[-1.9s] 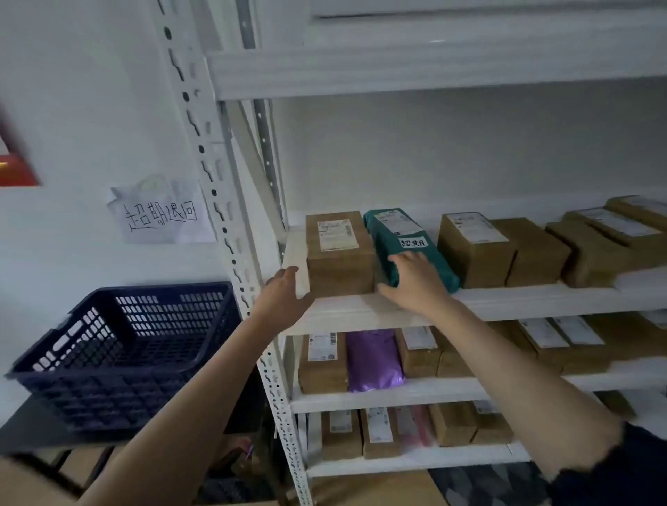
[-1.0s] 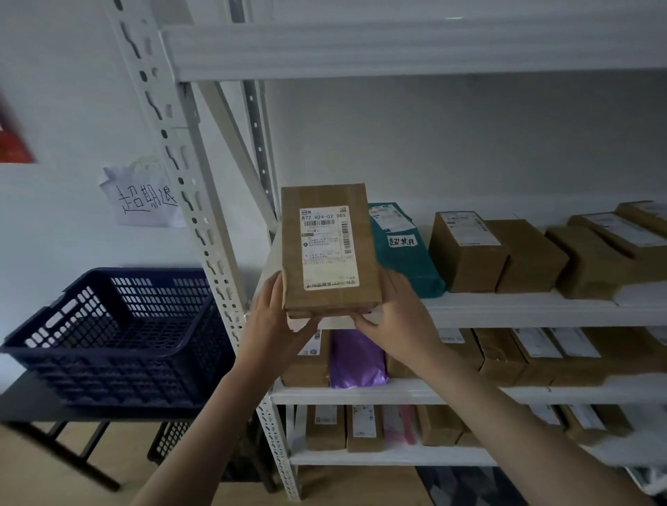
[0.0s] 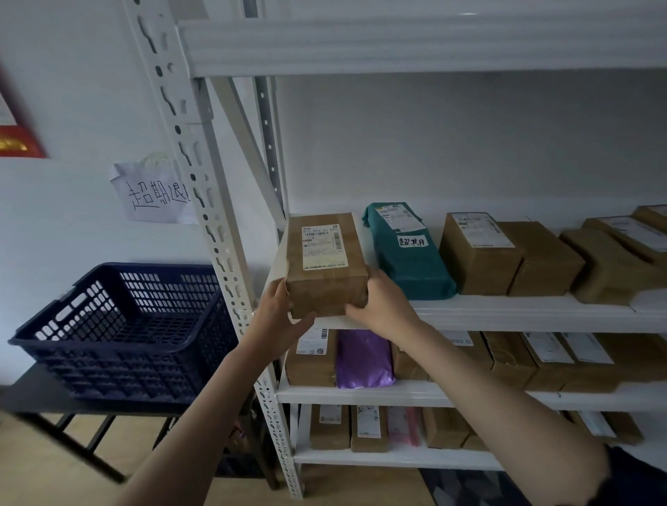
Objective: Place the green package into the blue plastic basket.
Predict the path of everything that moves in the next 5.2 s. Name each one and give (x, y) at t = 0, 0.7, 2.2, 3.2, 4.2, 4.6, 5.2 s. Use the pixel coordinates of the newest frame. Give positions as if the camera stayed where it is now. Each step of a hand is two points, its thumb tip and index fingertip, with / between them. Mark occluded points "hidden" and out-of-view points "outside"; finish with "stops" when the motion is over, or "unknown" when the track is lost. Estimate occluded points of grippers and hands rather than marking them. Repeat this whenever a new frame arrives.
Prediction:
large cardboard box with yellowish label: (325, 264) (309, 250) stops
green plastic mailer package: (410, 248) (410, 248) (400, 241) (419, 250) (276, 363) (23, 484) (66, 334)
left hand: (315, 313)/(296, 281) (294, 303)/(272, 271) (399, 282)/(391, 270) (435, 340)/(410, 304) outside/(260, 452) outside (47, 401)/(39, 364)
right hand: (342, 306)/(349, 273) (336, 297)/(340, 275) (404, 285)/(406, 278) (437, 336)/(453, 290) outside/(312, 413) outside (55, 400)/(78, 356)

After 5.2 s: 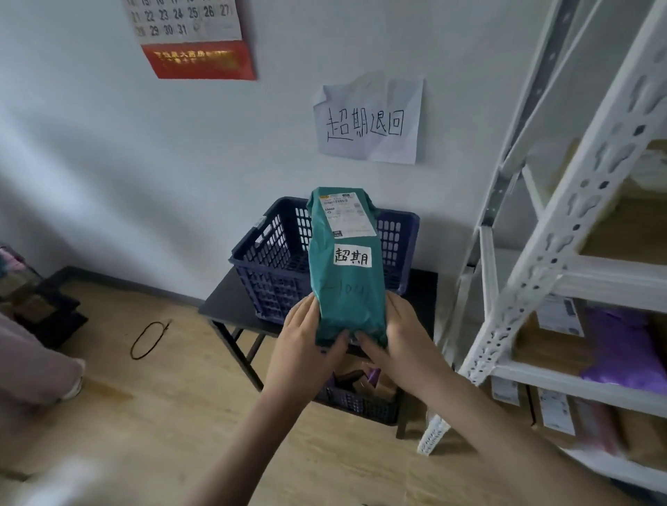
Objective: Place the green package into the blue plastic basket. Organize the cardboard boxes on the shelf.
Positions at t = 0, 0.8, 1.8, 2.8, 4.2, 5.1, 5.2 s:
green plastic mailer package: (348, 263) (365, 243) (372, 285) (374, 273) (374, 273) hidden hidden
left hand: (348, 330)/(332, 291) (342, 274)/(348, 257) (357, 307)/(364, 298) (322, 244)/(325, 226) (457, 320)/(443, 283) outside outside
right hand: (354, 332)/(364, 289) (357, 279)/(364, 260) (375, 303)/(377, 304) (349, 253)/(358, 238) (512, 325)/(516, 295) outside outside

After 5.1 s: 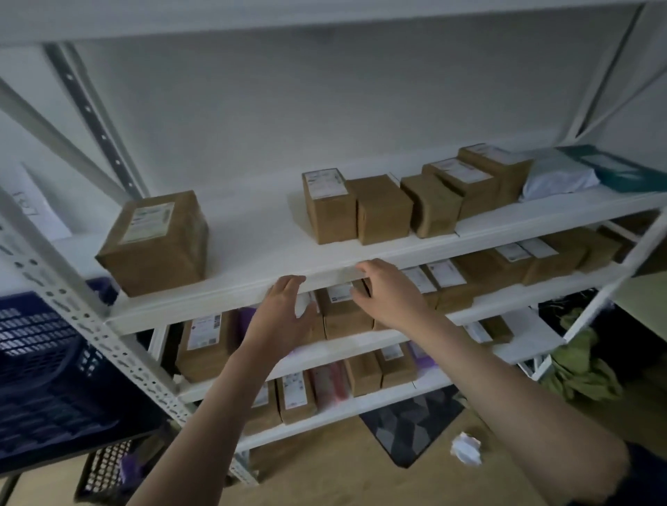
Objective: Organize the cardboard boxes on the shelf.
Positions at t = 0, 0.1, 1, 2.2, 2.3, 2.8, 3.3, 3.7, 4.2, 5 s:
narrow cardboard box with white label: (329, 206) (329, 206) (325, 200) (326, 196) (326, 206) (296, 212) (253, 217) (263, 214) stops
left hand: (313, 301)/(304, 275) (316, 292)/(308, 268) (332, 234)/(304, 204) (334, 235)/(308, 198) (333, 242)/(307, 206) (305, 249)/(280, 219) (244, 259)/(230, 268) (305, 270)/(301, 264) (364, 225)/(347, 206) (378, 251)/(350, 213)
right hand: (352, 286)/(357, 264) (351, 277)/(355, 253) (332, 231)/(334, 207) (333, 229)/(336, 197) (332, 235)/(335, 206) (308, 243)/(312, 213) (278, 251)/(278, 227) (355, 236)/(362, 209) (384, 228)/(414, 198) (385, 247)/(394, 222)

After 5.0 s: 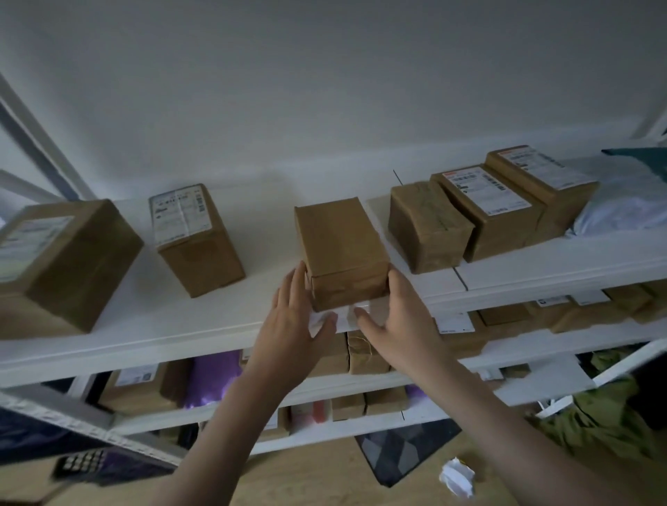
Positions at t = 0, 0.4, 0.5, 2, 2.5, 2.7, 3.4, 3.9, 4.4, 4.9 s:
cardboard box labeled 744 800-35: (342, 251) (330, 252) (317, 250) (297, 244) (296, 251) (297, 247) (314, 210) (306, 234) (246, 253) (225, 249)
left hand: (339, 312)/(304, 254) (320, 291)/(298, 243) (309, 295)/(282, 246) (288, 298)/(264, 245) (285, 300)/(273, 272) (293, 296)/(275, 252) (310, 290)/(272, 230) (300, 286)/(283, 235) (248, 296)/(224, 253) (224, 292)/(199, 258)
right hand: (350, 307)/(370, 266) (342, 304)/(354, 271) (333, 300)/(349, 259) (306, 283)/(315, 235) (314, 290)/(330, 241) (310, 292)/(319, 253) (333, 285)/(348, 231) (318, 279)/(322, 248) (262, 290)/(264, 259) (251, 288)/(258, 254)

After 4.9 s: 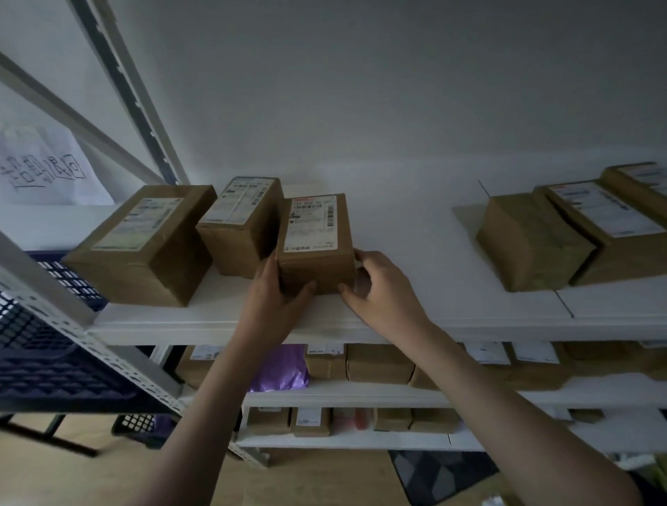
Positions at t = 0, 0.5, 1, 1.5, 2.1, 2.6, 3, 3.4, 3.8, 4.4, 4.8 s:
small dented taped cardboard box: (533, 241) (533, 241) (533, 241) (530, 250) (469, 256) (474, 251) (441, 243) (409, 252) (423, 241) (496, 238) (484, 252)
left hand: (314, 285)/(292, 249) (362, 297)/(317, 245) (516, 307)/(484, 261) (548, 314)/(531, 278) (451, 302)/(434, 295) (467, 285)/(457, 239) (433, 291)/(418, 257) (415, 293)/(404, 265) (432, 280)/(419, 248) (499, 298)/(481, 249) (495, 306)/(475, 253)
right hand: (338, 284)/(347, 251) (552, 301)/(549, 286) (568, 294)/(563, 268) (548, 291)/(562, 266) (482, 295)/(482, 257) (500, 301)/(500, 264) (471, 275)/(472, 239) (430, 293)/(435, 243) (435, 274)/(435, 240) (511, 297)/(518, 253) (500, 301)/(500, 258)

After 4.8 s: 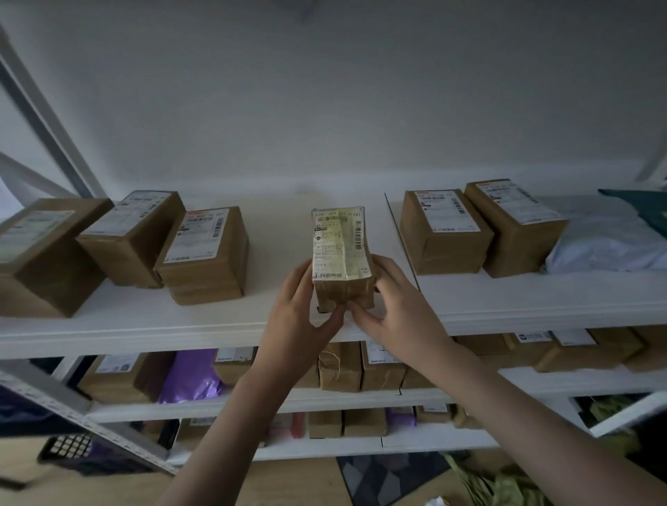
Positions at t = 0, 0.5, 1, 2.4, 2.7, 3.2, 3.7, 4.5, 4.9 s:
small dented taped cardboard box: (342, 258) (285, 260) (279, 256) stops
cardboard box labeled 550 Y773-00: (445, 231) (445, 231) (445, 231) (444, 251) (445, 274) (452, 246) (443, 251) (397, 250) (382, 251)
left hand: (346, 306)/(328, 259) (291, 301)/(275, 265) (278, 326)/(264, 298) (450, 299)/(414, 259) (454, 328)/(422, 272) (461, 312)/(426, 251) (456, 317)/(417, 255) (404, 291)/(366, 239) (386, 295)/(353, 240)
right hand: (348, 301)/(353, 263) (293, 293)/(297, 258) (337, 296)/(339, 263) (467, 289)/(469, 270) (469, 318)/(473, 271) (471, 306)/(488, 257) (465, 312)/(482, 260) (419, 291)/(423, 253) (407, 290)/(406, 255)

